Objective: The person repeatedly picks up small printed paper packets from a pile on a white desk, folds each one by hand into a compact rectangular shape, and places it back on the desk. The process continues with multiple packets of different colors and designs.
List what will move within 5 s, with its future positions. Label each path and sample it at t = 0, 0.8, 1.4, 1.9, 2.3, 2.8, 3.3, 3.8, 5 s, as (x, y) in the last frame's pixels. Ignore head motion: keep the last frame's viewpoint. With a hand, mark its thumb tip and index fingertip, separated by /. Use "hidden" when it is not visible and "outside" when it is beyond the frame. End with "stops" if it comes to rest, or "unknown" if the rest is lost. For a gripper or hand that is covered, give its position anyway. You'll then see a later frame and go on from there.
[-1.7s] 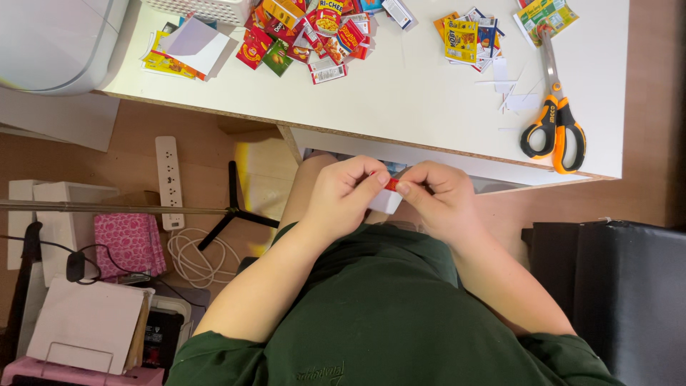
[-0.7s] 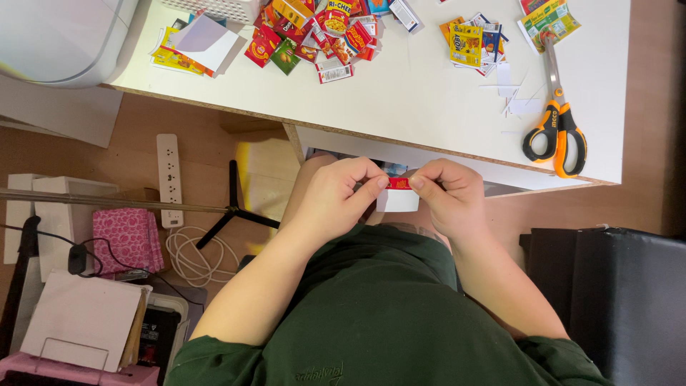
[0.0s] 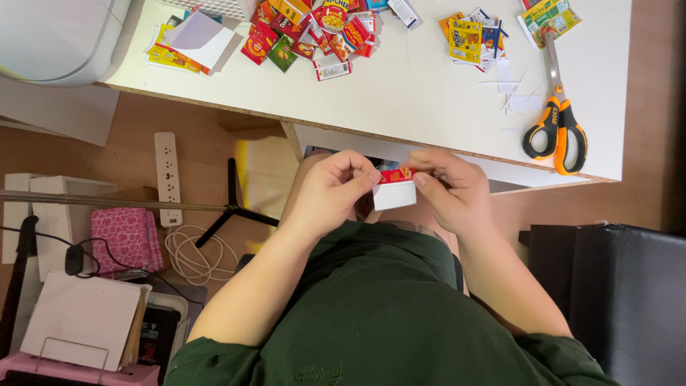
left hand: (377, 176)/(376, 180) (387, 189)/(385, 177) (387, 197)/(389, 177) (384, 204)/(396, 172) (388, 204)/(398, 169) (388, 198)/(394, 172) (386, 192)/(388, 169) (393, 197)/(397, 176) (388, 211)/(393, 193)
right hand: (415, 176)/(413, 159) (413, 185)/(420, 167) (401, 193)/(399, 176) (408, 198)/(396, 192) (411, 196)/(402, 193) (407, 196)/(400, 194) (410, 193)/(433, 187) (408, 187)/(419, 187) (404, 196)/(422, 196)

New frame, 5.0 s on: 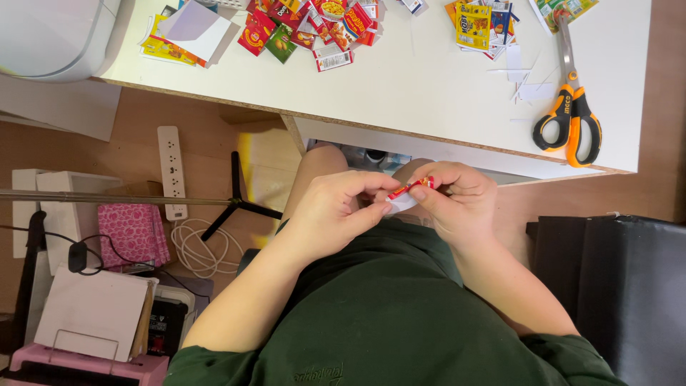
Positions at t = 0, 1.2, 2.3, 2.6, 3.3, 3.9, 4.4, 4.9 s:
red printed paper packet: (407, 194) (404, 199) (399, 199) (405, 187) (404, 177) stops
left hand: (392, 207)/(397, 188) (393, 190)/(395, 199) (391, 179)/(393, 192) (390, 180)/(394, 174) (389, 176)/(391, 161) (402, 185)/(397, 161) (408, 189)/(400, 163) (406, 188)/(402, 170)
right hand: (409, 191)/(427, 191) (400, 186)/(407, 188) (403, 181)/(404, 187) (419, 173)/(416, 163) (417, 187)/(423, 184) (415, 182)/(429, 182) stops

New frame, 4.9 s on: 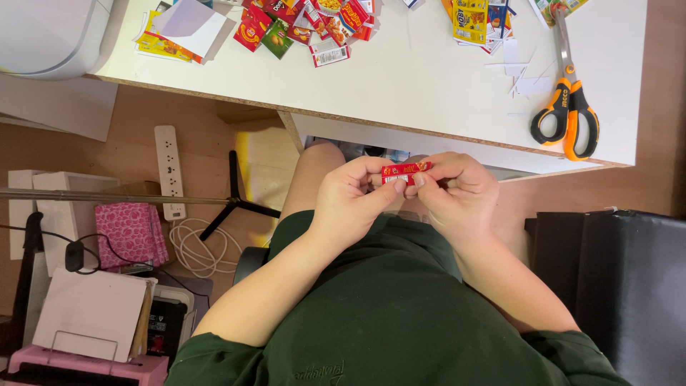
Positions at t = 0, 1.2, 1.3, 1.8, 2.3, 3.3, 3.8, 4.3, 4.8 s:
red printed paper packet: (403, 173) (397, 172) (398, 172) (395, 173) (393, 173) (391, 172) (389, 172) (389, 168) (394, 172)
left hand: (403, 183)/(399, 164) (401, 182)/(394, 165) (400, 182)/(394, 166) (395, 182)/(389, 164) (390, 178)/(386, 162) (386, 180)/(382, 164) (387, 180)/(383, 160) (397, 171)/(395, 186) (387, 173)/(382, 190)
right hand: (414, 176)/(427, 178) (410, 177)/(430, 156) (411, 177)/(430, 157) (407, 177)/(428, 156) (403, 191)/(424, 154) (403, 180)/(413, 149) (403, 182)/(407, 163) (403, 176)/(408, 164) (394, 188)/(412, 140)

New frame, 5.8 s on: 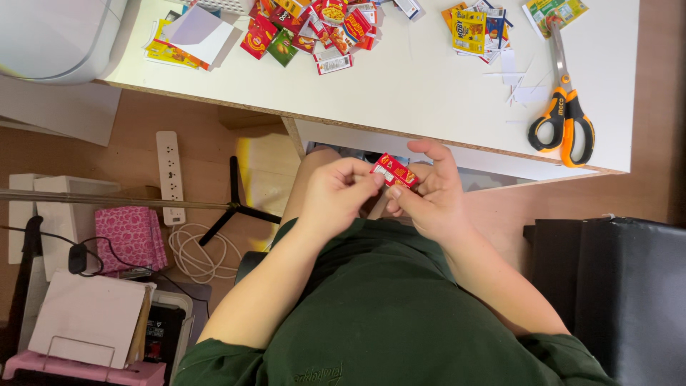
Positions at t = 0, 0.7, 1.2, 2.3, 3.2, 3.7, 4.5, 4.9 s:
red printed paper packet: (394, 173) (394, 171) (387, 161) (391, 174) (332, 9) (328, 18) stops
yellow Moby paper packet: (468, 31) (468, 31) (468, 31) (468, 31) (469, 32) (500, 40) (411, 172) (411, 170)
left hand: (383, 179)/(380, 179) (373, 171)/(374, 175) (386, 182)/(384, 182) (391, 148)/(394, 166) (318, 9)/outside (344, 31)/(347, 29) (407, 184)/(404, 165) (406, 187)/(407, 163)
right hand: (391, 191)/(410, 146) (390, 193)/(411, 137) (389, 177)/(384, 186) (402, 161)/(401, 190) (461, 45)/(487, 20) (485, 40)/(484, 29) (425, 157)/(443, 139) (405, 194)/(417, 149)

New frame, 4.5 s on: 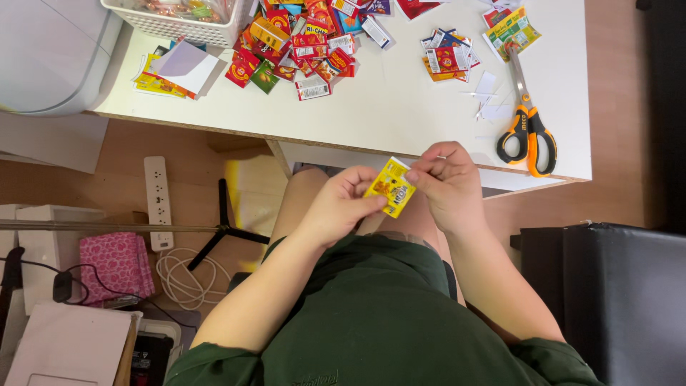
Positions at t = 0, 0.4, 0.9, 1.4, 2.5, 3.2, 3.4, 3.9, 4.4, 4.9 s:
yellow Moby paper packet: (391, 188) (390, 186) (392, 190) (394, 191) (393, 201) (389, 206) (384, 201) (386, 205) (384, 208) (381, 186)
left hand: (388, 199)/(385, 181) (388, 202)/(387, 180) (385, 199)/(383, 176) (386, 194)/(385, 182) (381, 187)/(388, 186) (384, 190)/(387, 194) (371, 182)/(379, 193) (375, 184)/(381, 192) (374, 187)/(377, 197) (350, 172)/(362, 183)
right hand: (404, 173)/(420, 156) (386, 209)/(395, 166) (392, 202)/(395, 184) (397, 197)/(397, 185) (396, 198)/(401, 189) (392, 197)/(394, 193) (392, 192)/(393, 191) (389, 193)/(387, 192) (387, 197)/(389, 199) (399, 194)/(400, 190)

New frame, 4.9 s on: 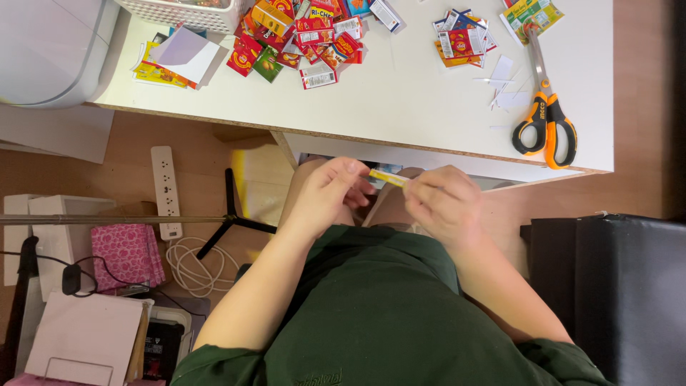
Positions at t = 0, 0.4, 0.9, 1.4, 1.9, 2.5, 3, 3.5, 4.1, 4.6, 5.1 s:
yellow Moby paper packet: (389, 179) (384, 172) (385, 185) (386, 193) (388, 192) (390, 193) (389, 194) stops
left hand: (357, 163)/(369, 175) (375, 185)/(370, 170) (376, 185)/(380, 173) (381, 186)/(382, 181) (379, 181)/(383, 178) (377, 182)/(383, 177) (374, 181)/(383, 177) (381, 183)/(386, 184) (377, 188)/(384, 189) (382, 191)/(387, 190) (383, 193)/(389, 187)
right hand: (407, 186)/(409, 182) (401, 183)/(415, 155) (398, 184)/(398, 180) (403, 189)/(398, 190) (399, 186)/(400, 179) (399, 178)/(396, 177) (396, 181)/(399, 175) (397, 183)/(401, 176) (397, 188)/(401, 179) (396, 190)/(401, 181) (392, 190)/(392, 188)

